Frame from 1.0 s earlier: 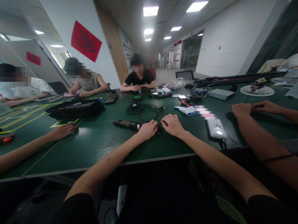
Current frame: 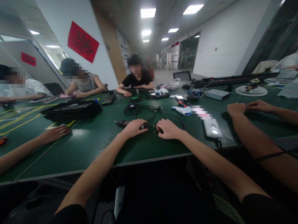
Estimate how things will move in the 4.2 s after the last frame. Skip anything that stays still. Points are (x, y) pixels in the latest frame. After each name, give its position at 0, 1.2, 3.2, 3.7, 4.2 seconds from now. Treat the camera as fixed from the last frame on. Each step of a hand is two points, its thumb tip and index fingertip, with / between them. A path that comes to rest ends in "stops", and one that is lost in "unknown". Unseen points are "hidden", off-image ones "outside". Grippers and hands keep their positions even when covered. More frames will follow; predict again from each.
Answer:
black corded electric screwdriver: (133, 126) (128, 131) (133, 131) stops
left hand: (147, 129)/(148, 123) (149, 133)/(150, 130) unknown

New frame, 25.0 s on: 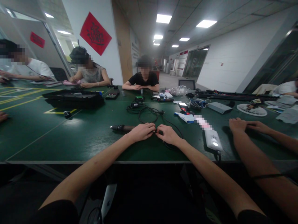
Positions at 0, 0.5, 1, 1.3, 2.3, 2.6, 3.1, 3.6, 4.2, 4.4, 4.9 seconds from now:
left hand: (153, 133)/(155, 131) (154, 132)/(154, 130) (154, 133)/(154, 131) (154, 133)/(154, 131) (153, 133)/(154, 131) (152, 133)/(154, 131) (154, 133)/(157, 131) (154, 133)/(158, 128) (153, 133)/(160, 127) stops

